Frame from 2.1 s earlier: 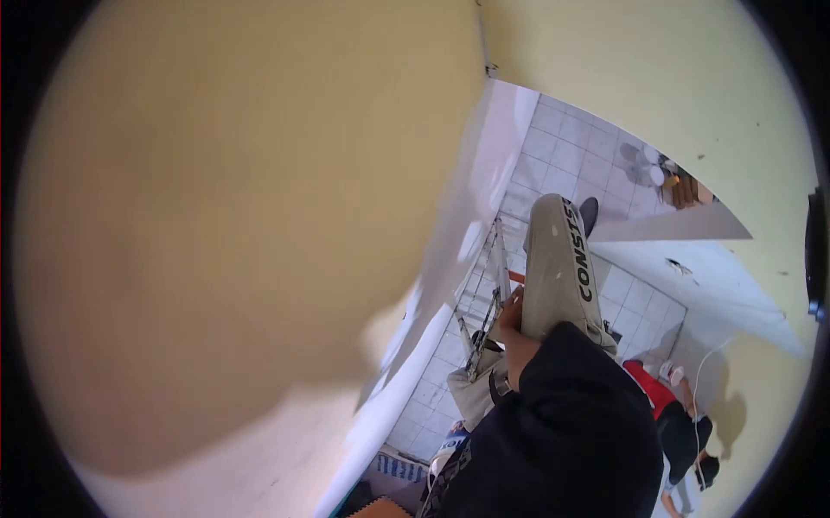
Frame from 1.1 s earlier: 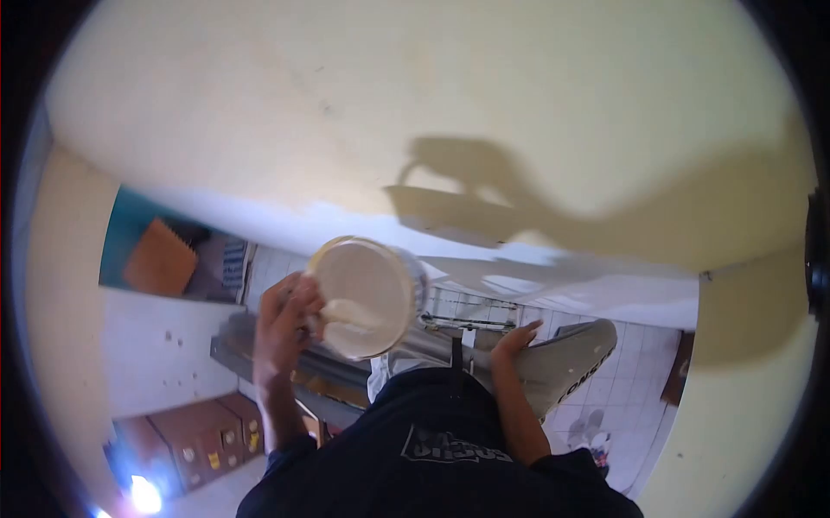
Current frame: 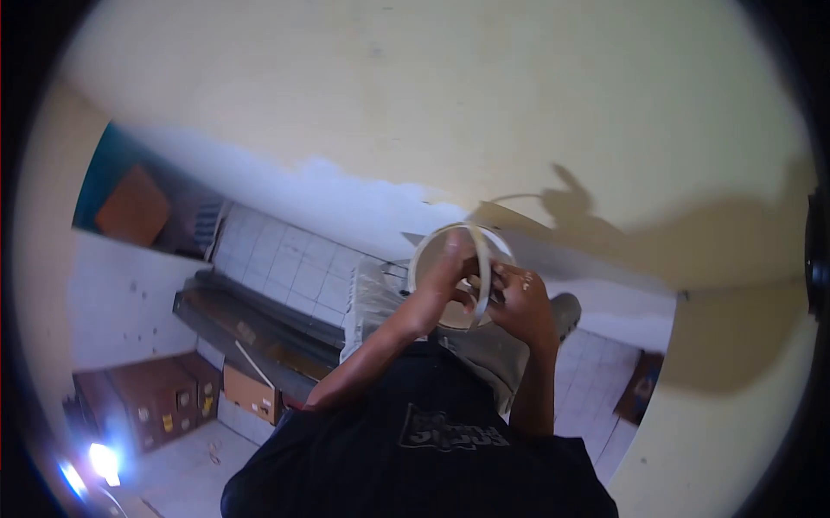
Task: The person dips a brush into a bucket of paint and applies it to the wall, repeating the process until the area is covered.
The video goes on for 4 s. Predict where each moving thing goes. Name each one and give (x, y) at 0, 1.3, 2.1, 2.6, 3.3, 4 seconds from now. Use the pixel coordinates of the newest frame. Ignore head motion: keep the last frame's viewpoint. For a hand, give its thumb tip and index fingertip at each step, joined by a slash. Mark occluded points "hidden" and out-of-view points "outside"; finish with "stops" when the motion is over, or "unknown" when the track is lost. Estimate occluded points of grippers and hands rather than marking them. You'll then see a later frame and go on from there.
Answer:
small white paint bucket: (460, 273) (470, 268) (457, 268) (452, 265) (323, 313) (333, 360)
wide paintbrush: hidden (513, 286) (493, 286) (564, 274) (589, 261) (577, 275)
left hand: (452, 236)/(496, 258) (436, 223)/(481, 255) (439, 231)/(470, 260) (388, 232)/(420, 243) (302, 286)/(311, 308) (331, 344)/(329, 358)
right hand: (489, 296)/(491, 278) (550, 289)/(549, 288) (515, 308)/(526, 301) (570, 297)/(553, 310) (581, 283)/(567, 292) (573, 295)/(559, 304)

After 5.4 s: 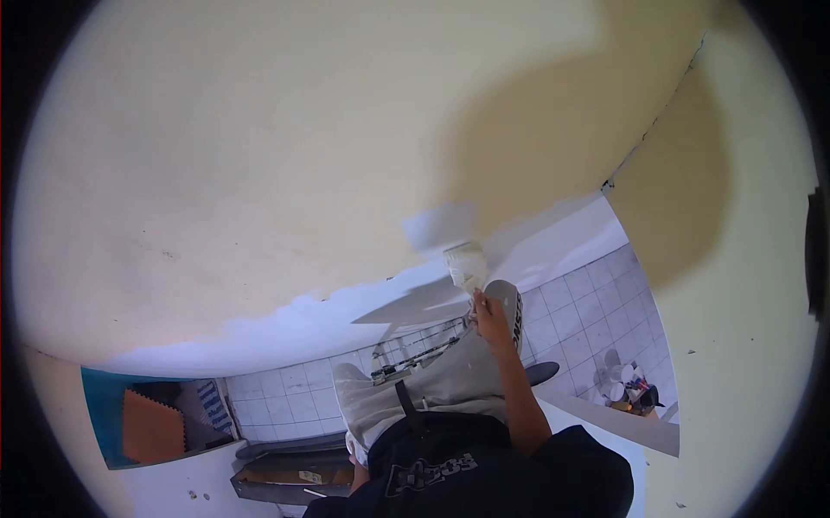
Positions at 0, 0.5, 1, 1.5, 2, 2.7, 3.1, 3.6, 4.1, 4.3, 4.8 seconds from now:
small white paint bucket: (355, 445) (353, 446) (342, 443) (348, 442) (353, 445) (346, 447) (335, 464) (227, 443) (334, 358) (372, 348) (378, 348)
wide paintbrush: (468, 271) (471, 272) (473, 264) (497, 252) (482, 260) (477, 269) (460, 255) (441, 250) (441, 255) (430, 265) (458, 244)
left hand: (347, 438)/(353, 445) (343, 440)/(349, 444) (336, 441)/(345, 440) (334, 438)/(344, 440) (338, 436)/(350, 440) (327, 447)/(341, 452) (295, 477)/(312, 474) (179, 481)/(192, 472) (231, 384)/(265, 363) (285, 363)/(325, 349) (372, 343)/(378, 347)
right hand: (476, 290)/(472, 309) (476, 286)/(473, 304) (479, 280)/(475, 297) (503, 270)/(488, 277) (488, 273)/(484, 290) (484, 283)/(481, 302) (467, 273)/(459, 290) (450, 273)/(439, 281) (453, 283)/(448, 297) (438, 285)/(434, 295) (467, 269)/(461, 291)

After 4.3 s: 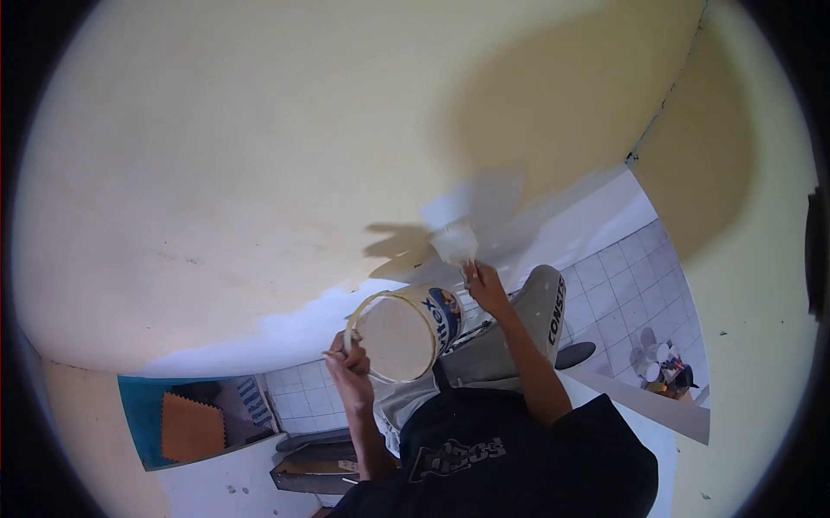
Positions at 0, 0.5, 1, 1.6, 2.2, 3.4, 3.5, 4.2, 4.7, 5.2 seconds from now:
wide paintbrush: (459, 247) (484, 225) (468, 244) (470, 252) (473, 254) (522, 194) (521, 217) (516, 243) (525, 190) (430, 321)
left hand: (317, 352)/(357, 336) (405, 328)/(411, 332) (405, 331)/(406, 333) (370, 349)/(378, 353) (361, 346)/(367, 345) (359, 345)/(368, 342) (359, 345)/(368, 343) (360, 346)/(367, 342) (359, 346)/(365, 341) (362, 342)/(372, 342)
right hand: (468, 267)/(465, 278) (494, 249)/(490, 271) (480, 268)/(476, 289) (480, 275)/(477, 295) (483, 273)/(482, 291) (518, 217)/(516, 220) (519, 236)/(516, 241) (516, 262)/(515, 270) (523, 214)/(517, 227) (453, 332)/(459, 330)

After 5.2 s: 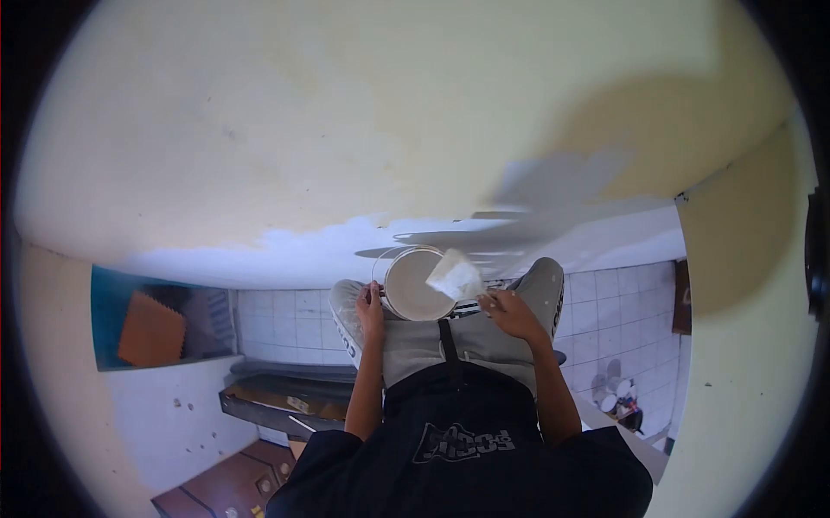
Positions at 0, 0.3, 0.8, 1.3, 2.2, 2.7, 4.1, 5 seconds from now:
wide paintbrush: (460, 281) (426, 288) (418, 287) (423, 286) (443, 283) (446, 279) (641, 196) (643, 210)
right hand: (482, 299)/(485, 299) (442, 298)/(447, 293) (426, 284)/(429, 279) (428, 289)/(432, 286) (470, 294)/(475, 306) (466, 295)/(472, 309) (640, 228)/(627, 231) (643, 238)/(629, 249)

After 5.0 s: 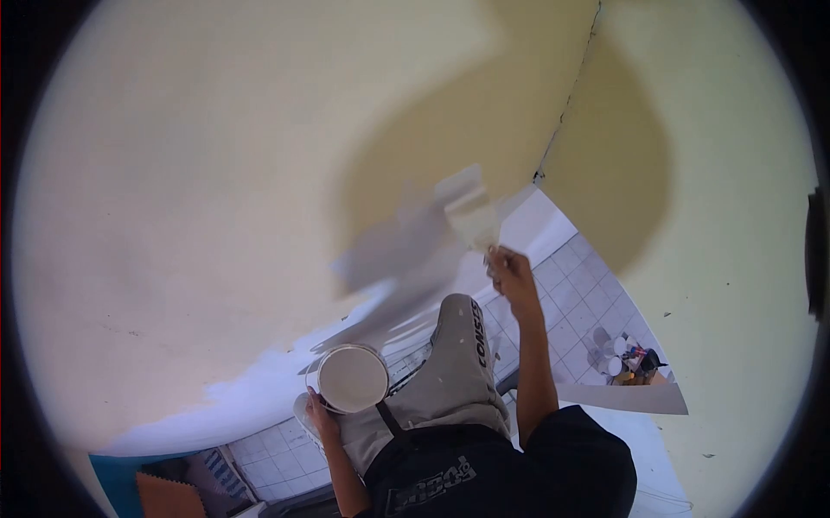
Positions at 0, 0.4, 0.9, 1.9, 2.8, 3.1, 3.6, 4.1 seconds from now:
wide paintbrush: (477, 224) (466, 240) (469, 209) (481, 218) (463, 212) (472, 261) (460, 266) (458, 243)
right hand: (489, 249)/(484, 265) (474, 258)/(470, 272) (479, 232)/(476, 251) (486, 243)/(483, 252) (469, 242)/(464, 249) (475, 279)/(474, 291) (465, 282)/(467, 292) (466, 267)/(469, 283)

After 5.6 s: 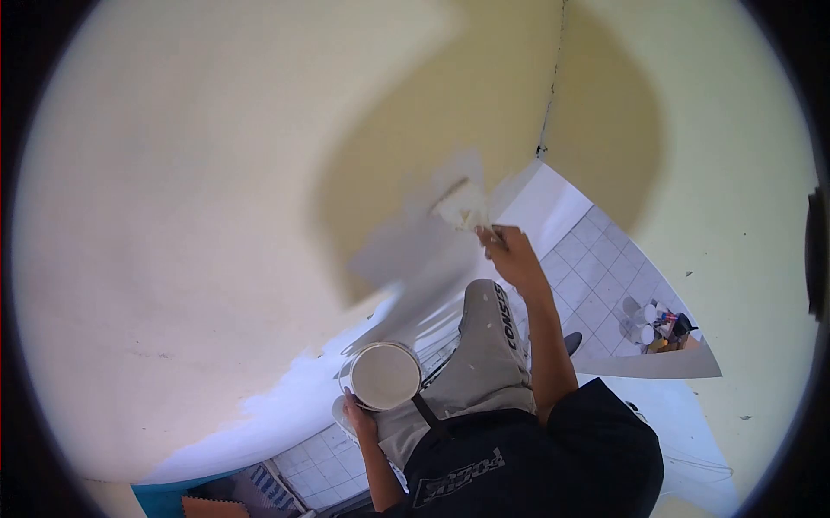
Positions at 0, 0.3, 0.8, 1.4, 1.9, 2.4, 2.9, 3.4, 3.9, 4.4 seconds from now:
wide paintbrush: (467, 210) (466, 128) (482, 250) (519, 182) (479, 176) (493, 153) (493, 241) (465, 216) (481, 254) (513, 153)
right hand: (480, 231)/(488, 250) (481, 168)/(484, 203) (494, 265)/(491, 288) (505, 208)/(505, 203) (487, 197)/(488, 217) (506, 179)/(510, 205) (499, 252)/(504, 276) (470, 233)/(467, 255) (494, 269)/(479, 282) (503, 179)/(492, 194)

